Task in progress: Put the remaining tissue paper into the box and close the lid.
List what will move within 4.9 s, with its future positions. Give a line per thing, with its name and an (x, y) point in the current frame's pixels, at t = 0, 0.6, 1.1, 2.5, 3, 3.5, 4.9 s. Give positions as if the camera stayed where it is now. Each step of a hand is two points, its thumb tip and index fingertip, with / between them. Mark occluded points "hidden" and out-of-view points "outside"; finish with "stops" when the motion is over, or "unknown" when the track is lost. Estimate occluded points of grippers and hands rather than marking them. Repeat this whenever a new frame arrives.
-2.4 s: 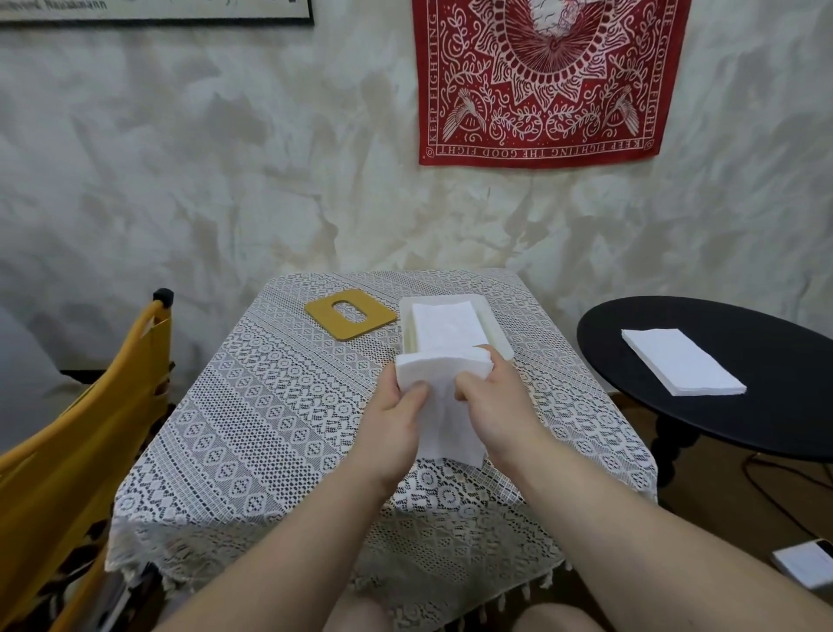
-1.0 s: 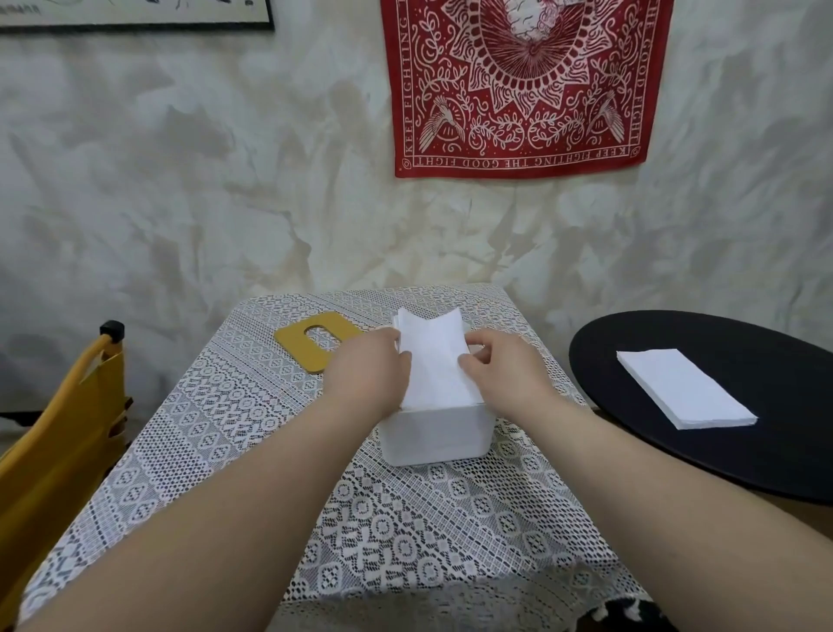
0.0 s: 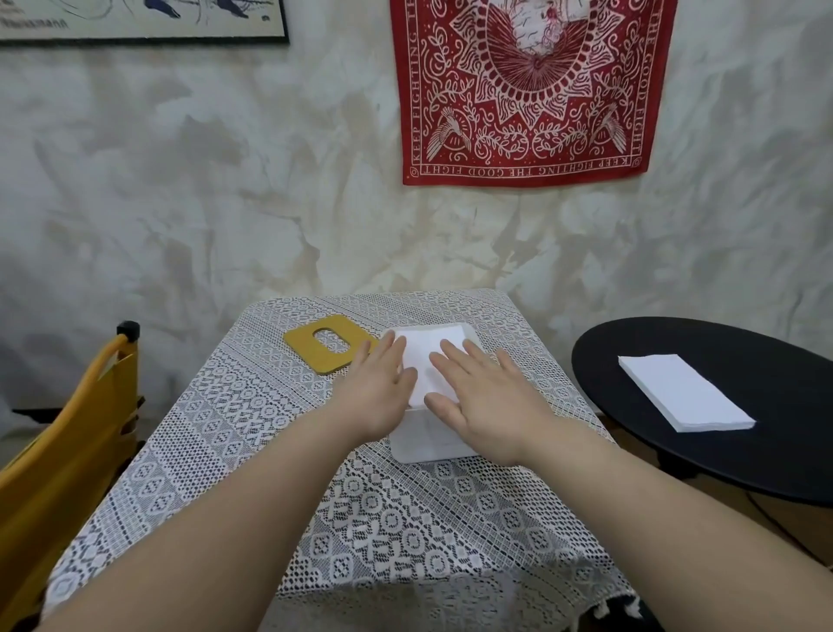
yellow slotted lid: (329, 341) (329, 341) (326, 340) (418, 340) (444, 353) (443, 356) (440, 359)
left hand: (411, 364)/(400, 331) (283, 376)/(276, 341) (282, 379)/(269, 354) (358, 342)/(359, 324) (403, 365)/(394, 346) (443, 392)/(396, 358) (433, 388)/(387, 345)
right hand: (426, 391)/(432, 350) (282, 371)/(301, 344) (299, 365)/(321, 355) (484, 369)/(467, 359) (500, 376)/(487, 364) (476, 400)/(479, 368) (469, 396)/(478, 363)

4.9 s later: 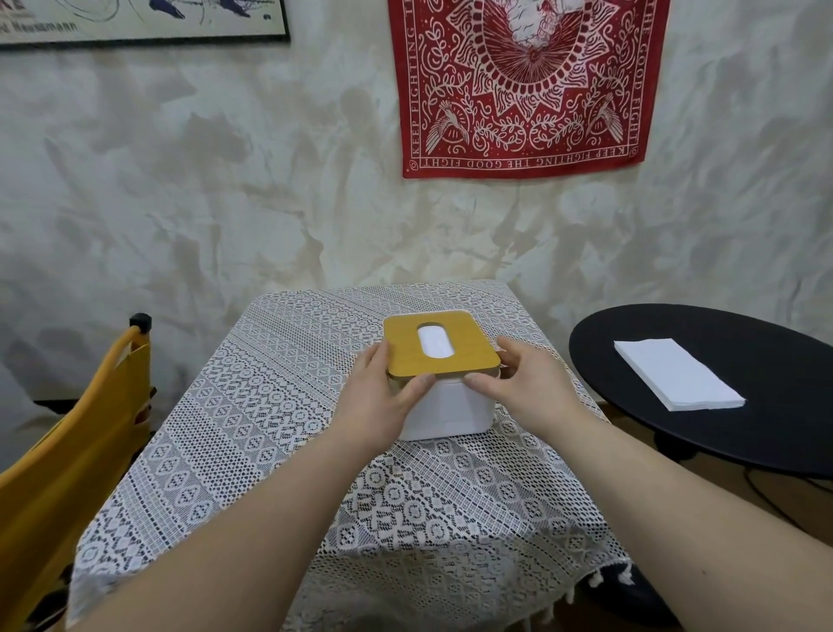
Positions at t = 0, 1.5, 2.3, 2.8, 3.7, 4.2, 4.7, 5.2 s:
stack of white tissue paper: (436, 343) (436, 343) (432, 340) (418, 343) (421, 342) (421, 342) (425, 342) (411, 300)
yellow slotted lid: (439, 343) (437, 344) (433, 342) (420, 344) (422, 343) (426, 342) (426, 343) (411, 300)
white plastic tissue box: (442, 394) (442, 394) (436, 390) (421, 388) (422, 382) (422, 382) (427, 383) (412, 337)
left hand: (432, 369)/(388, 329) (413, 369)/(403, 350) (398, 362)/(411, 364) (372, 343)/(353, 326) (410, 371)/(385, 331) (418, 347)/(395, 316) (396, 363)/(364, 340) (358, 314)/(362, 333)
right hand: (466, 376)/(475, 346) (469, 363)/(478, 360) (459, 357)/(485, 343) (438, 365)/(461, 346) (416, 377)/(444, 331) (428, 350)/(458, 327) (452, 372)/(488, 351) (448, 331)/(462, 327)

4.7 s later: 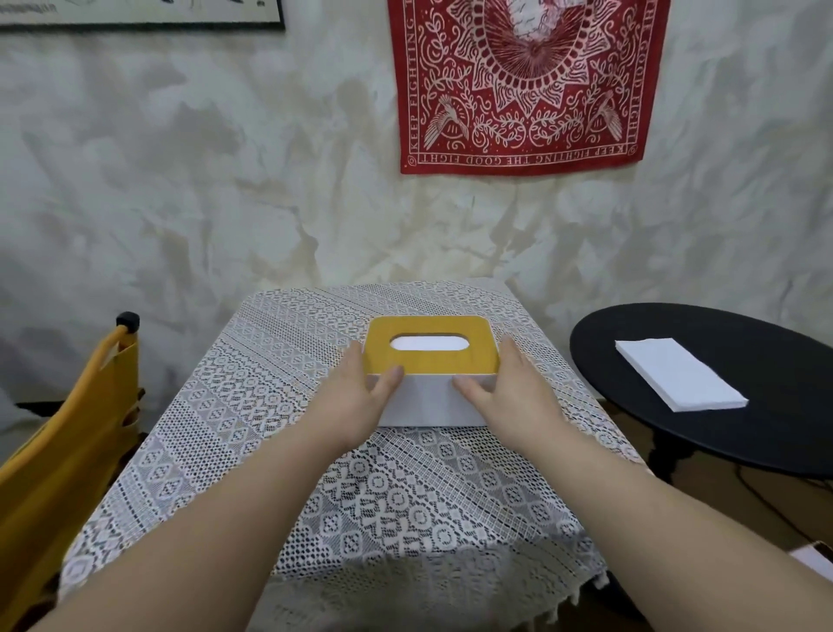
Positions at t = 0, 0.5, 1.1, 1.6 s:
stack of white tissue paper: (429, 343) (414, 299) (399, 231) (391, 242)
yellow slotted lid: (429, 344) (414, 299) (400, 234) (391, 245)
white plastic tissue box: (431, 384) (415, 338) (401, 259) (393, 268)
left hand: (399, 364)/(365, 341) (360, 314)/(364, 334) (369, 251)/(374, 235) (362, 262)/(363, 249)
right hand: (457, 373)/(493, 351) (452, 332)/(466, 327) (424, 261)/(439, 246) (416, 269)/(429, 254)

